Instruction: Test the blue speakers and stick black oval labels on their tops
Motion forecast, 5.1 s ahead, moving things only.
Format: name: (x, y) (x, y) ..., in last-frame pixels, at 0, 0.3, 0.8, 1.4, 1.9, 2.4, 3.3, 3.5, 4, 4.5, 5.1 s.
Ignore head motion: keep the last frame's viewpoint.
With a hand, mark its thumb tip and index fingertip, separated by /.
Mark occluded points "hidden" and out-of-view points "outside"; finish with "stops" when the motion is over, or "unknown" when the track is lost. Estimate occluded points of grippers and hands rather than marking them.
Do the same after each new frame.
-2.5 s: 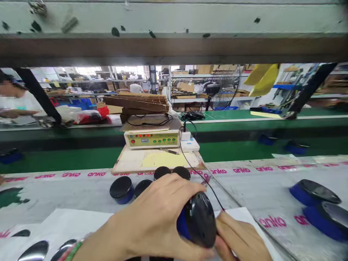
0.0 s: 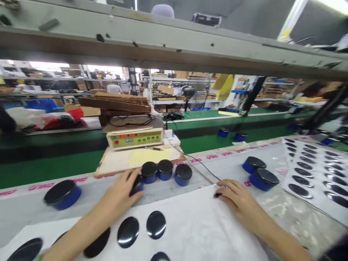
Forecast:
blue speaker with black top: (136, 184) (134, 172) (134, 173) (155, 195) (161, 212) (162, 223) (145, 203) (149, 196) (159, 190) (158, 193) (164, 188)
black charging cable: (200, 163) (223, 174) (204, 168) (169, 158) (160, 159) (155, 155) (150, 154) (149, 152) (152, 147) (151, 148) (149, 149)
left hand: (140, 188)/(143, 168) (138, 175)/(135, 157) (143, 182)/(145, 166) (160, 205)/(150, 163) (171, 220)/(162, 178) outside/(168, 190) (135, 183)/(150, 172) (151, 196)/(144, 162) (169, 215)/(164, 167) (173, 216)/(164, 170) (164, 211)/(156, 161)
right hand: (222, 195)/(217, 196) (265, 181)/(265, 169) unknown

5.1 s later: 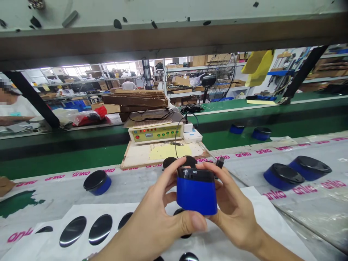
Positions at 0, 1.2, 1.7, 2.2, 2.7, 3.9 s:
blue speaker with black top: (196, 191) outside hidden hidden hidden hidden
blue speaker with black top: (170, 162) (170, 162) (170, 162) (170, 162) (163, 164) (160, 172)
black charging cable: (176, 145) hidden hidden (170, 158) (192, 145) (171, 136)
left hand: (204, 222)/(184, 159) (2, 177)/outside unknown

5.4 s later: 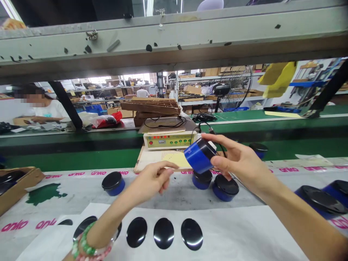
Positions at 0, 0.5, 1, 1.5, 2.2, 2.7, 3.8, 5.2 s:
blue speaker with black top: (225, 188) (225, 188) (224, 188) (194, 179) (168, 171) (149, 182) (144, 183) (144, 183)
blue speaker with black top: (200, 155) (162, 173) (137, 190) (134, 188) stops
blue speaker with black top: (320, 202) (320, 202) (320, 202) (320, 202) (320, 202) (320, 202) (210, 174) (207, 191)
black charging cable: (222, 149) (200, 161) (207, 156) (209, 163) (205, 164) (214, 154) (246, 171) (199, 154)
left hand: (173, 168)/(174, 163) (163, 183)/(164, 159) (149, 191)/(147, 180) (208, 196)/(191, 153) (177, 171)/(174, 152) (148, 190)/(155, 178) (222, 172)/(218, 166) (216, 203)/(219, 176)
right hand: (205, 158)/(200, 137) (210, 156)/(200, 145) (226, 193)/(224, 180) (209, 182)/(190, 156) (228, 133)/(215, 136) (240, 173)/(240, 188) (270, 215)/(251, 202) (219, 198)/(212, 200)

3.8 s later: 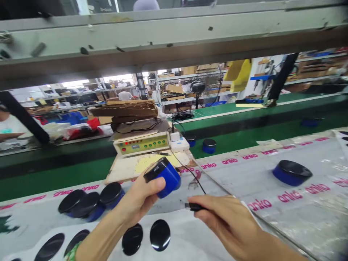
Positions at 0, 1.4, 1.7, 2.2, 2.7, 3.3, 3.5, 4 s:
blue speaker with black top: (163, 178) (154, 198) (157, 202) (152, 199) (144, 215) (148, 202) (151, 205) (157, 207)
black charging cable: (189, 171) (157, 158) (155, 157) (156, 157) (154, 158) (158, 160) (159, 161) (163, 160)
left hand: (165, 177)/(172, 168) (164, 209)/(162, 181) (158, 216)/(181, 223) (152, 216)/(165, 214) (168, 252)/(161, 180) (160, 204)/(159, 181) (163, 204)/(162, 183) (165, 207)/(169, 187)
right hand: (202, 213)/(190, 203) (173, 201)/(166, 204) (177, 208)/(162, 199) (177, 211)/(168, 208) (175, 218)/(173, 226) (175, 200)/(183, 210) (175, 206)/(185, 212) (178, 206)/(184, 207)

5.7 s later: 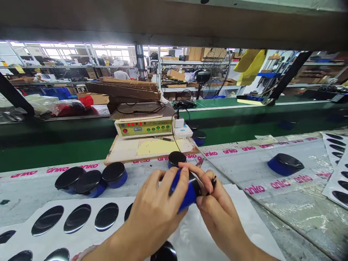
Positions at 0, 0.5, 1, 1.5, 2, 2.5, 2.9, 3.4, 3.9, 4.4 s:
blue speaker with black top: (177, 159) (177, 159) (165, 169) (160, 177) (64, 176) (11, 202) stops
blue speaker with black top: (185, 188) (191, 194) (187, 200) (187, 200) (187, 200) (184, 169) (178, 168) stops
blue speaker with black top: hidden hidden hidden hidden hidden (199, 140) (201, 137) (168, 144) (148, 155) (143, 153)
black charging cable: (176, 142) (184, 136) (196, 147) (168, 139) (168, 149) (178, 138) (199, 155) (200, 170) (172, 134) (167, 132)
left hand: (179, 192)/(187, 171) (191, 204)/(191, 176) (121, 173)/(122, 171) (169, 187)/(159, 152) (76, 182)/(46, 160) (79, 177)/(76, 164) (108, 172)/(113, 170) (160, 146)/(166, 130) (143, 134)/(157, 135) (163, 164)/(146, 133)
right hand: (194, 194)/(204, 194) (206, 147)/(214, 144) (162, 162)/(165, 161) (161, 161)/(168, 166) (176, 167)/(181, 158) (186, 176)/(187, 166) (199, 135)/(202, 134) (178, 135)/(196, 133) (174, 161)/(182, 168) (170, 157)/(168, 165)

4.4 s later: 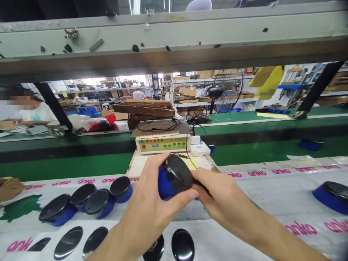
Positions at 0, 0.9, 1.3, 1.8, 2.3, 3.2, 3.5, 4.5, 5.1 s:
blue speaker with black top: (175, 178) (169, 180) (152, 164) (181, 190) hidden hidden hidden hidden hidden
blue speaker with black top: hidden hidden (211, 148) (216, 142) (183, 184) (175, 178) (183, 183) (172, 183) (189, 185)
black charging cable: (189, 154) (194, 161) (199, 160) (204, 158) (190, 161) (184, 145) (181, 145) (191, 161) (242, 176)
left hand: (186, 186)/(170, 155) (169, 188)/(174, 164) (160, 176)/(157, 160) (183, 184)/(182, 168) (168, 162)/(191, 166) (181, 187)/(182, 160) (180, 203)/(201, 208) (177, 195)/(178, 160) (200, 190)/(191, 162)
right hand: (193, 179)/(190, 188) (181, 189)/(185, 192) (216, 140)/(219, 147) (212, 137)/(214, 135) (205, 165)/(212, 175) (190, 178)/(188, 180) (184, 185)/(172, 176) (190, 192)/(202, 200) (316, 163)/(294, 175)

